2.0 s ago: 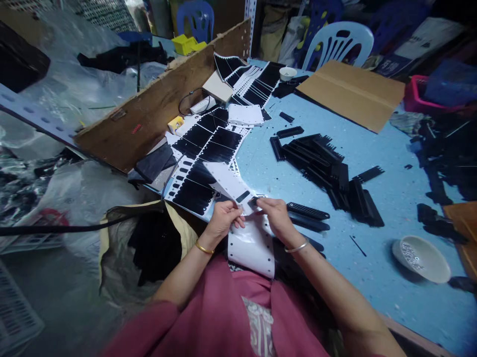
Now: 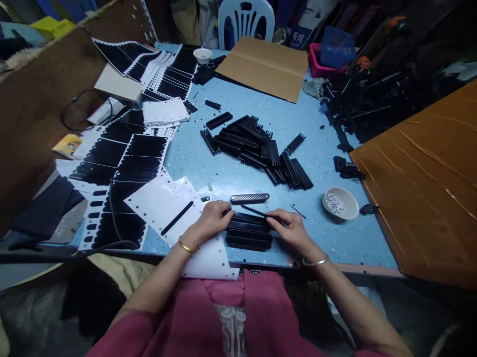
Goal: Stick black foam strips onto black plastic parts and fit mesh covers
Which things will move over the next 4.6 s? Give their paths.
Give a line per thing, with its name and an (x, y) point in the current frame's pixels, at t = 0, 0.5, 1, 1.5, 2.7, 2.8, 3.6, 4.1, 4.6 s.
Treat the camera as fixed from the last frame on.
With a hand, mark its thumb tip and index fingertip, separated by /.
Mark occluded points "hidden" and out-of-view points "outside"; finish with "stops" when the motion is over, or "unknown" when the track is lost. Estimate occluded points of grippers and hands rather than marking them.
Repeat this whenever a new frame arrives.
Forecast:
black foam strip: (254, 210) (249, 197) (246, 197) (245, 197) (245, 197) (245, 197) (246, 198) (246, 197) (250, 197)
left hand: (234, 212)/(232, 216) (231, 203)/(235, 196) (233, 202)/(235, 196) (232, 202)/(235, 196) (231, 193)/(234, 196) (231, 194)/(234, 196) (234, 196)/(236, 196) stops
right hand: (267, 218)/(265, 217) (263, 197)/(260, 192) (261, 199)/(256, 195) (259, 199)/(255, 196) (258, 199)/(254, 196) (258, 199)/(254, 196) (258, 200)/(255, 196) (260, 199)/(255, 195) (281, 190)/(276, 187)

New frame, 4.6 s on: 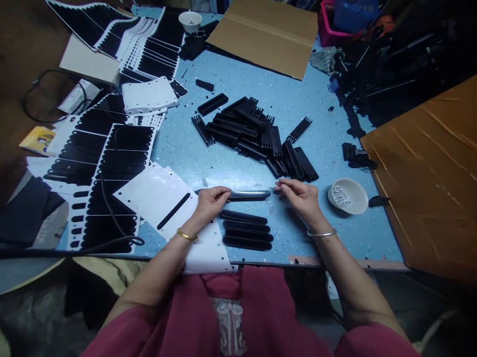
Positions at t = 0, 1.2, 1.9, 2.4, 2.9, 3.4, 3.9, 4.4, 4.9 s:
bunch of black plastic parts with mesh faces: (247, 230) (247, 230) (247, 230) (242, 226) (251, 221) (247, 219) (246, 220) (251, 217) (248, 198)
left hand: (230, 193)/(233, 193) (234, 198)/(235, 192) (244, 202)/(237, 203) (246, 279)/(245, 268) (235, 232)/(229, 205) (236, 205)/(240, 196) (227, 233)/(240, 200) (240, 206)/(237, 216) (239, 198)/(230, 212)
right hand: (282, 185)/(277, 181) (252, 191)/(265, 196) (250, 195)/(260, 206) (241, 239)/(247, 208) (270, 217)/(274, 198) (270, 210)/(262, 200) (260, 242)/(267, 209) (273, 207)/(271, 220) (266, 185)/(266, 207)

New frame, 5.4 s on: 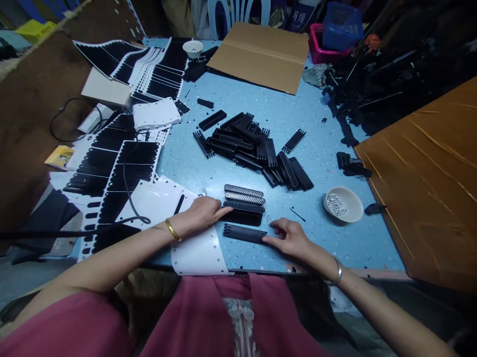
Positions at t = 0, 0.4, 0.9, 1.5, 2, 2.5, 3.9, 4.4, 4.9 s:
white backing sheet with one black strip: (157, 203) (157, 203) (157, 203) (157, 203) (157, 203) (157, 203) (157, 203) (150, 186) (99, 89)
black plastic part with mesh face: (245, 234) (243, 238) (242, 245) (246, 239) (246, 250) (244, 222) (245, 233) stops
left hand: (230, 210)/(216, 217) (228, 220)/(220, 220) (221, 224)/(224, 228) (225, 219)/(227, 216) (229, 256)/(229, 242) (223, 223)/(225, 220) (171, 267)/(167, 258) (145, 210)/(150, 220) (82, 112)/(86, 116)
right hand: (263, 237)/(268, 227) (255, 240)/(258, 235) (261, 243)/(259, 231) (262, 241)/(261, 237) (260, 257)/(262, 245) (258, 225)/(261, 218) (220, 267)/(220, 263) (213, 265)/(214, 258) (211, 268)/(209, 259)

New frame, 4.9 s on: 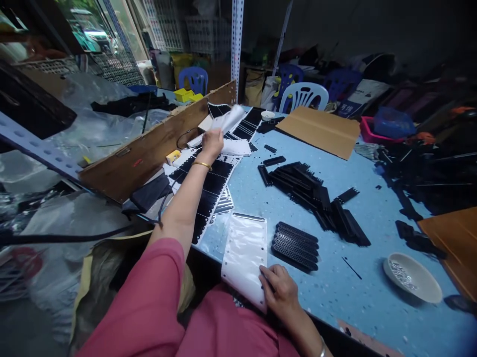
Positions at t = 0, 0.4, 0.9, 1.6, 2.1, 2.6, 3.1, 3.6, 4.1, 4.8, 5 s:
white backing sheet with one black strip: (224, 125) (227, 148) stops
long white backing sheet: (245, 257) (244, 254) (242, 274) (256, 335) (267, 350) (255, 333) (236, 232) (231, 218) stops
black foam strip: (250, 216) (250, 216) (252, 250) (279, 319) (280, 315) (280, 311) (330, 293) (334, 271) (306, 264) (313, 274) (304, 265)
left hand: (222, 135)/(220, 137) (230, 211)/(227, 203) (236, 249)/(234, 246) (267, 301)/(257, 308) (282, 328)/(273, 322) (252, 311)/(251, 311) (223, 190)/(221, 186) (251, 172)/(249, 172) (290, 264)/(283, 269) (272, 251)/(274, 243) (275, 255)/(277, 252)
right hand: (260, 277)/(258, 268) (264, 283)/(256, 278) (264, 322)/(252, 313) (268, 301)/(263, 289) unknown

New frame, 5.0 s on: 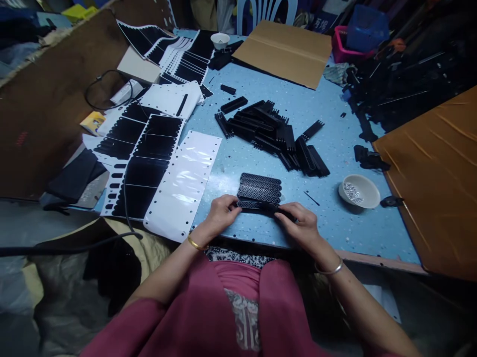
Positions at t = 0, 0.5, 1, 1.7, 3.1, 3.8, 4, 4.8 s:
black plastic part with mesh face: (258, 207) (253, 223) (251, 223) (250, 222) (249, 222) (248, 222) (248, 222) (256, 223)
black foam strip: (260, 212) (250, 218) (248, 217) (247, 217) (249, 216) (249, 217) (249, 216) (259, 218)
left hand: (239, 208)/(240, 205) (238, 220)/(240, 212) (237, 220)/(239, 212) (237, 220)/(239, 213) (240, 213)/(240, 212) stops
right hand: (278, 213)/(277, 212) (264, 223)/(260, 221) (259, 221)/(256, 219) (258, 221)/(254, 219) (258, 223)/(256, 218) (261, 222)/(256, 218) (262, 225)/(255, 218) (287, 222)/(284, 218)

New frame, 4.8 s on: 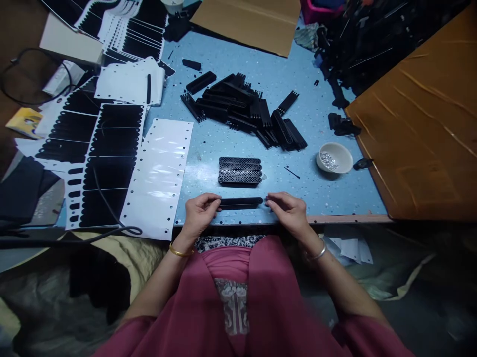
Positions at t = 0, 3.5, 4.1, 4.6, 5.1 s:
sheet full of black foam strips: (110, 162) (110, 162) (110, 162) (128, 171) (122, 175)
left hand: (221, 201)/(221, 199) (77, 235)/(72, 239) (114, 215)/(85, 217) (102, 216)/(99, 210) (116, 213)/(125, 215)

